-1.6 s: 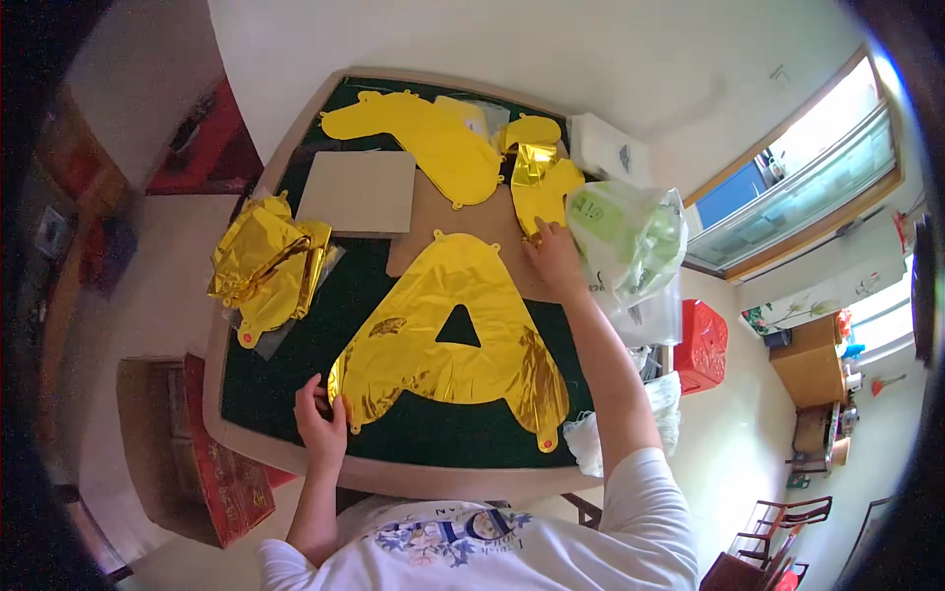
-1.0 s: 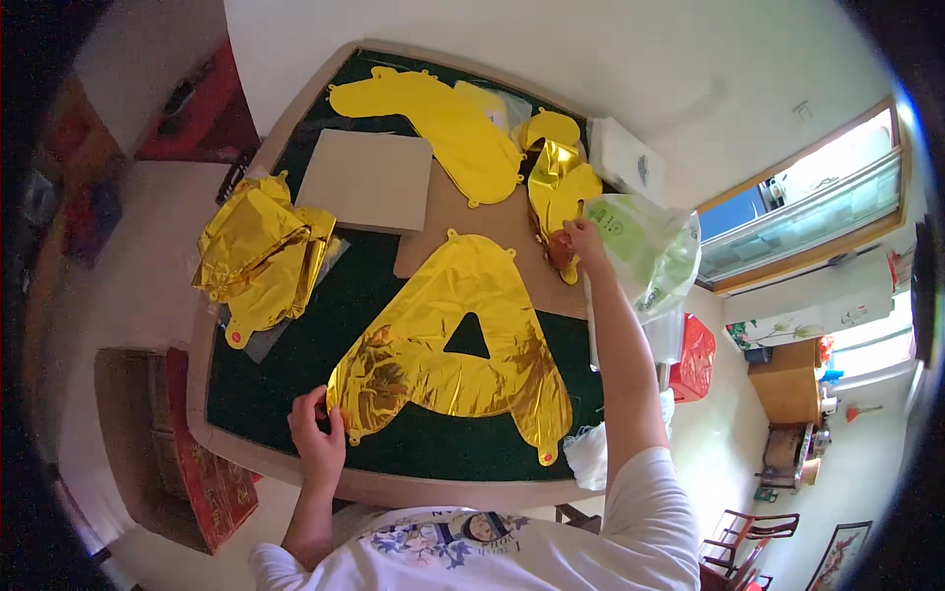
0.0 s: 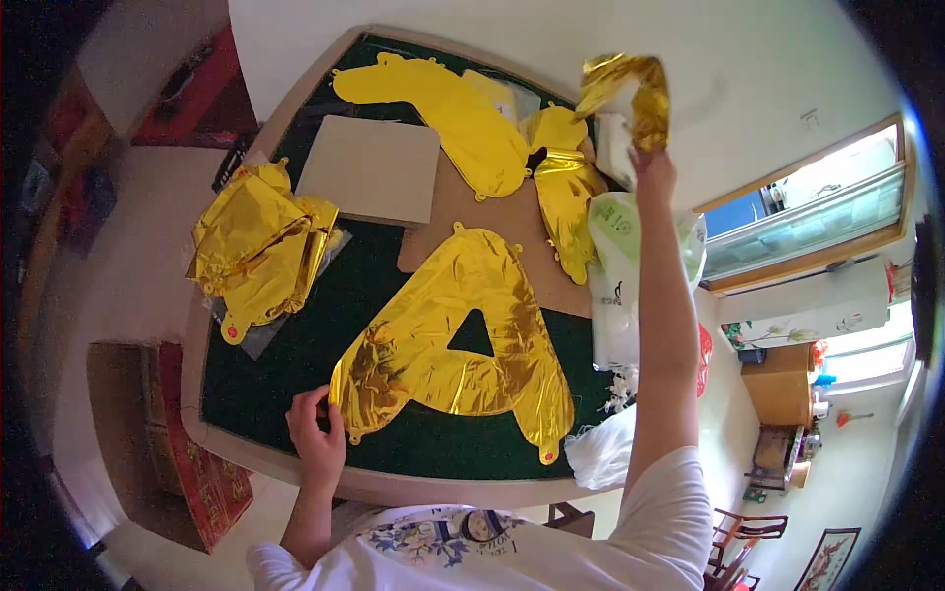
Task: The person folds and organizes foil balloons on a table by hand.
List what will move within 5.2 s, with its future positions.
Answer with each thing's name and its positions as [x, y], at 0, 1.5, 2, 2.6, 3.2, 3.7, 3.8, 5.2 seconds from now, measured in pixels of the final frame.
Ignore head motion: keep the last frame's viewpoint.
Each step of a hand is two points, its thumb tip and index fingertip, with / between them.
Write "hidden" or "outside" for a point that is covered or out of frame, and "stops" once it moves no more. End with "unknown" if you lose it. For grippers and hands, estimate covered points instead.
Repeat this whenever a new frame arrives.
gold foil balloon with red valve: [635, 92] [480, 345] [485, 369] [474, 347] [476, 340] stops
left hand: [332, 408]/[324, 393] [444, 368]/[463, 343] [431, 348]/[430, 315] [414, 344]/[413, 308] [411, 346]/[410, 313] [437, 389]/[448, 358] [435, 394]/[445, 363] unknown
right hand: [648, 140]/[638, 136] [597, 441]/[676, 398] [528, 365]/[557, 339] [463, 337]/[466, 305] [463, 324]/[465, 292] [552, 340]/[560, 318] [548, 344]/[558, 323] [541, 346]/[553, 325]

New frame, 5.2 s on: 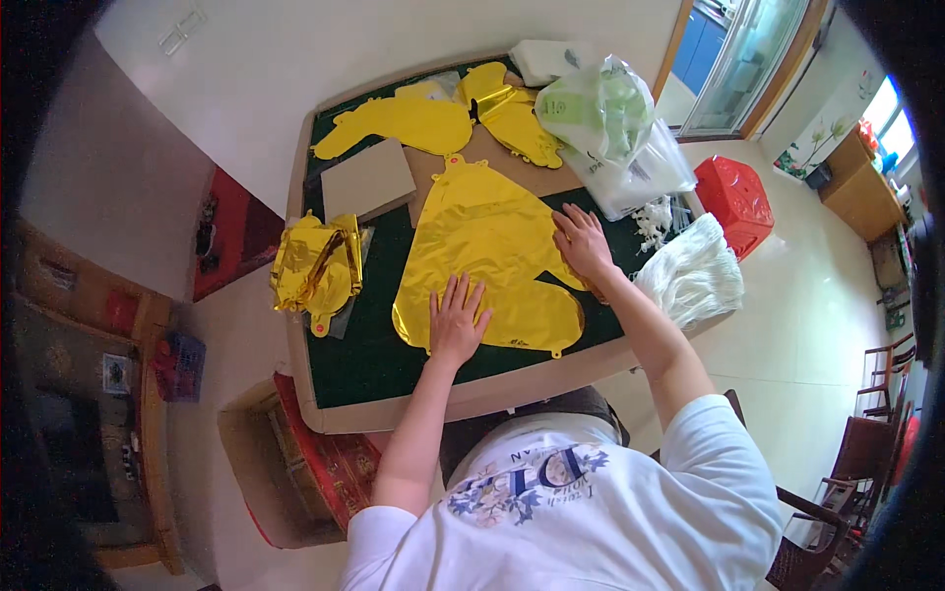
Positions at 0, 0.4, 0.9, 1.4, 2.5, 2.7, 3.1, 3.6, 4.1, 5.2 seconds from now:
long curved gold foil balloon: [405, 123] [405, 123] [405, 123] [392, 118] [400, 112] [382, 96] [405, 57] [506, 87] [546, 173] [483, 280]
right hand: [558, 234]/[557, 213] [558, 220]/[557, 205] [481, 161]/[482, 158] [457, 150]/[462, 145] [457, 125]/[457, 121] [421, 52]/[413, 47] outside outside [599, 27]/[594, 5] [529, 284]/[541, 290]

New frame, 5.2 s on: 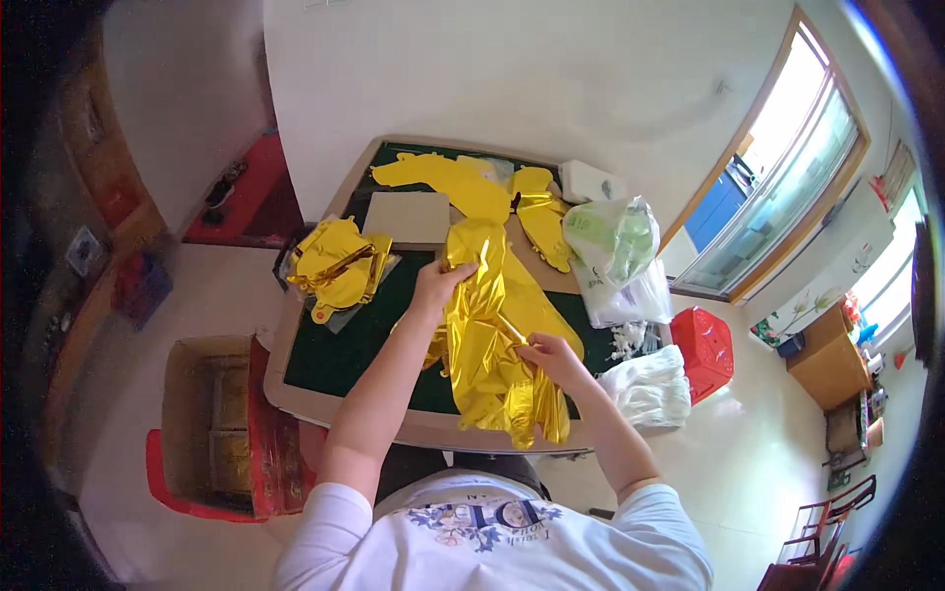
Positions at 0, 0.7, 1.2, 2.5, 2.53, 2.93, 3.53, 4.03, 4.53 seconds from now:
left hand: [474, 263]/[472, 259] [453, 327]/[447, 307] [456, 361]/[455, 346] [464, 365]/[462, 343] [464, 366]/[462, 344] stops
right hand: [518, 348]/[525, 357] [512, 329]/[515, 336] [514, 328]/[518, 336] [515, 330]/[520, 333] [514, 329]/[521, 333] [522, 336]/[528, 325] stops

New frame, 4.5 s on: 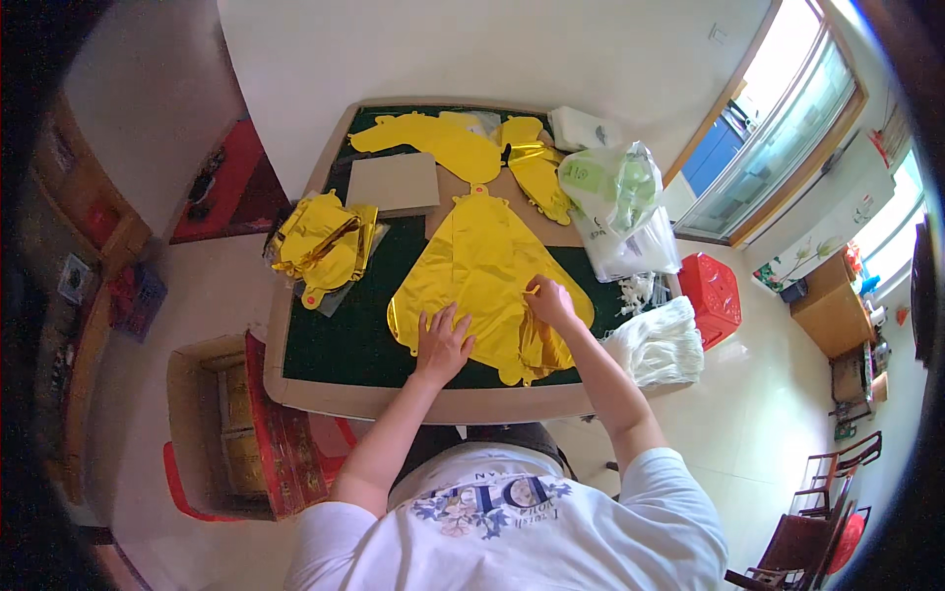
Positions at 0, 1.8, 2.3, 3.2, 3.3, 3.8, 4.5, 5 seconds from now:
long curved gold foil balloon: [499, 295] [502, 297] [504, 299] [501, 301] [500, 301] [499, 305] [520, 314] [506, 318]
left hand: [472, 339]/[468, 318] [485, 311]/[482, 287] [486, 311]/[483, 288] [494, 301]/[497, 273] stops
right hand: [526, 298]/[531, 288] [534, 274]/[549, 269] [534, 281]/[532, 269] [505, 292]/[504, 274] [505, 292]/[504, 274] [508, 279]/[508, 260] [561, 325]/[568, 323] [542, 334]/[538, 329]

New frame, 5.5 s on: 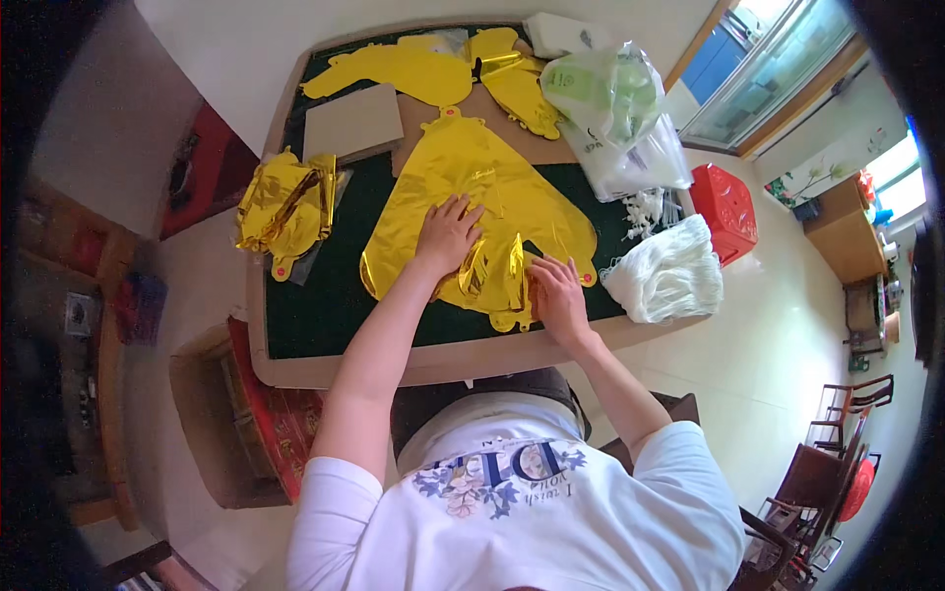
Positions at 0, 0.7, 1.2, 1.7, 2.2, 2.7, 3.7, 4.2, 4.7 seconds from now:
gold foil balloon with red valve: hidden [553, 290] [553, 290] [553, 290] hidden hidden [534, 291] [537, 287] [504, 291]
long curved gold foil balloon: [487, 259] [482, 266] [483, 268] [482, 267] [481, 267] [481, 270] [478, 271] stops
right hand: [539, 283]/[531, 264] [512, 293]/[492, 279] [491, 244]/[495, 234] [515, 245]/[513, 234] [521, 287]/[506, 269] [512, 266]/[499, 245] [535, 285]/[546, 279] [526, 305]/[513, 277] [503, 300]/[495, 275]

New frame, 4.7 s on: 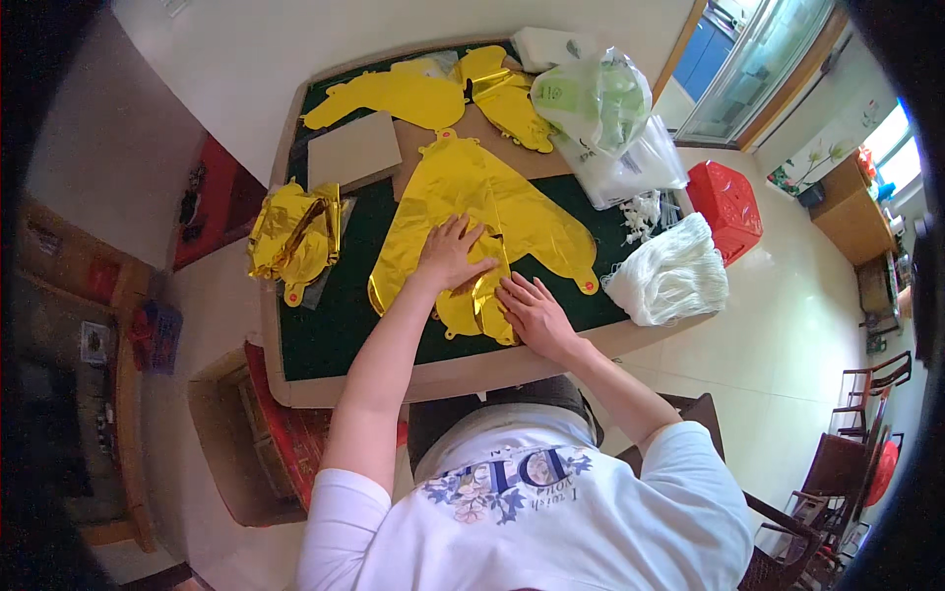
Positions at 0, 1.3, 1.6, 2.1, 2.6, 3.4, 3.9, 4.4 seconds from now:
gold foil letter A balloon: [484, 229] [484, 229] [485, 228] [452, 225] stops
long curved gold foil balloon: [472, 288] [458, 306] stops
right hand: [509, 314]/[499, 290] [555, 285]/[553, 264] [577, 232]/[586, 225] [532, 209]/[530, 195] [507, 208]/[504, 194] [524, 223]/[517, 202] [514, 281]/[499, 256] [494, 243]/[483, 217]

